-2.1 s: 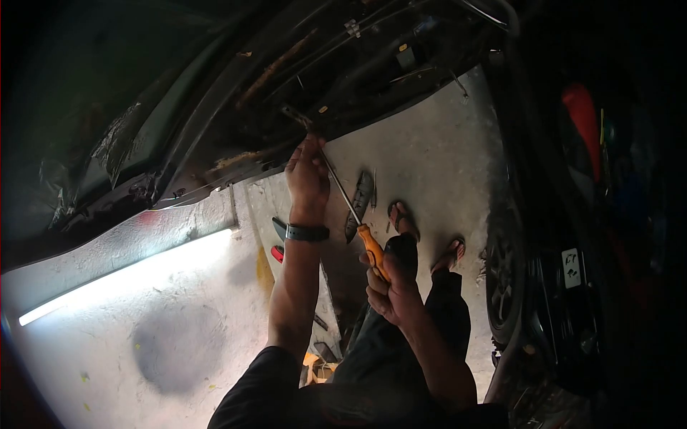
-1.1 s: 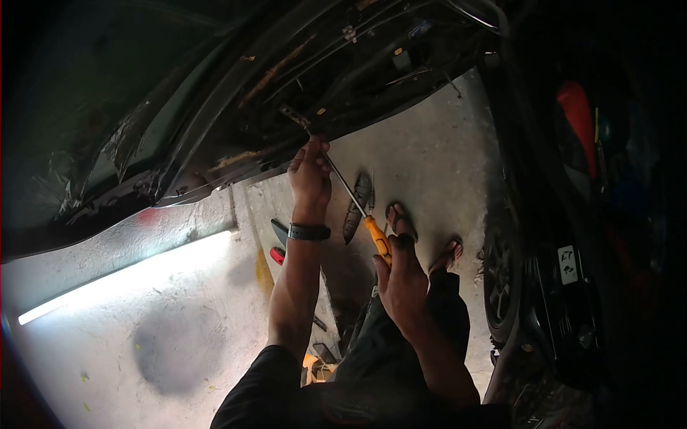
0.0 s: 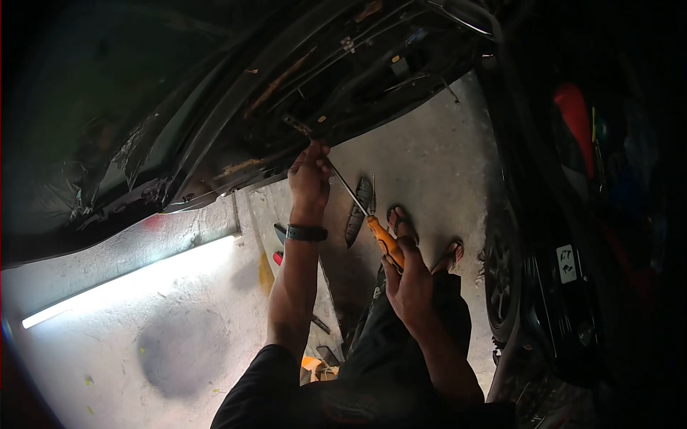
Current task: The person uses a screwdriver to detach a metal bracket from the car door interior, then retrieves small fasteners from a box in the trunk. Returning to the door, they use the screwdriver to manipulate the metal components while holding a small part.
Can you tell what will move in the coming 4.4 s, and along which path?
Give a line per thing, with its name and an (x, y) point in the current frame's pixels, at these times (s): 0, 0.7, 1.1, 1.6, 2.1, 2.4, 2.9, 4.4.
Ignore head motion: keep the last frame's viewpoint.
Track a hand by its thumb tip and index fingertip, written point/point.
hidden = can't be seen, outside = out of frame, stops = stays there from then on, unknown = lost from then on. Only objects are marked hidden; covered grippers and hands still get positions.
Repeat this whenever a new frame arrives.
left hand: (313, 143)/(318, 143) (311, 140)/(316, 140) (317, 150)/(321, 147) (315, 149)/(322, 148) (315, 146)/(321, 146) (315, 146)/(321, 147) (319, 153)/(328, 152) (323, 157)/(318, 156)
right hand: (392, 254)/(396, 238) (392, 253)/(395, 245) (384, 266)/(395, 256) (386, 263)/(397, 246) (382, 267)/(394, 251) (387, 266)/(395, 251) (389, 263)/(401, 240) (377, 261)/(389, 236)

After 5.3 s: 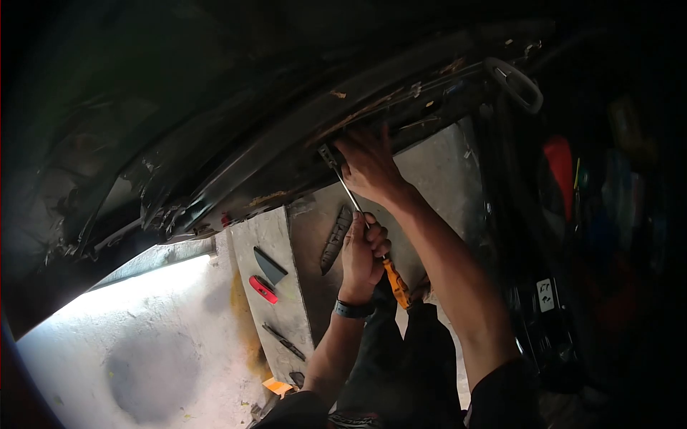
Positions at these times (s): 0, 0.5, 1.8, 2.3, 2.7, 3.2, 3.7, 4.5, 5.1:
left hand: (356, 214)/(371, 221) (356, 214)/(371, 222) (358, 213)/(373, 220) (358, 213)/(373, 221) (360, 214)/(374, 221) (361, 215)/(378, 212) (359, 211)/(374, 210) (358, 206)/(369, 198) (355, 199)/(365, 190)
right hand: (349, 159)/(336, 144) (335, 161)/(330, 151) (380, 113)/(370, 110) (392, 107)/(374, 112) (391, 108)/(374, 114) (393, 111)/(373, 116) (412, 296)/(433, 260) (399, 289)/(411, 280) (400, 289)/(413, 278)

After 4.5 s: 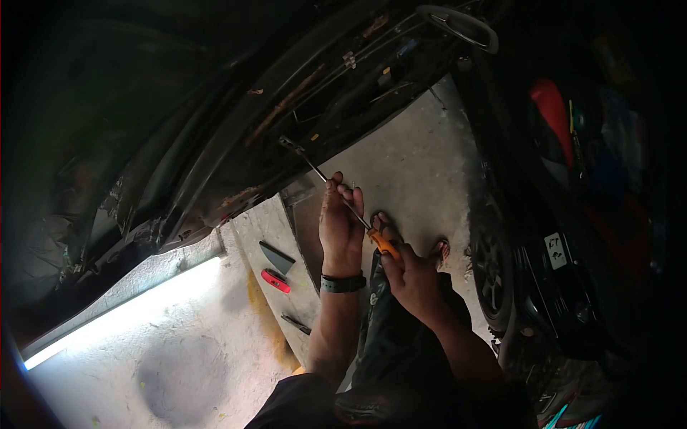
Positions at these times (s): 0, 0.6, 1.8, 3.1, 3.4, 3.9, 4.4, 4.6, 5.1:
orange-handled screwdriver: (359, 218) (357, 215) (354, 214) (354, 215) (355, 217) (355, 217) (374, 247) (416, 268) (482, 298)
left hand: (327, 185)/(338, 175) (324, 178)/(334, 168) (315, 173)/(325, 161) (310, 170)/(318, 167) (311, 170)/(319, 166) (311, 171)/(319, 162) (343, 199)/(356, 192) (388, 226)/(394, 218) (316, 118)/(315, 110)
right hand: (382, 261)/(394, 250) (383, 261)/(396, 248) (381, 266)/(387, 255) (379, 263)/(388, 247) (381, 262)/(387, 247) (381, 262)/(386, 247) (397, 303)/(408, 282) (425, 317)/(436, 302) (481, 335)/(490, 331)

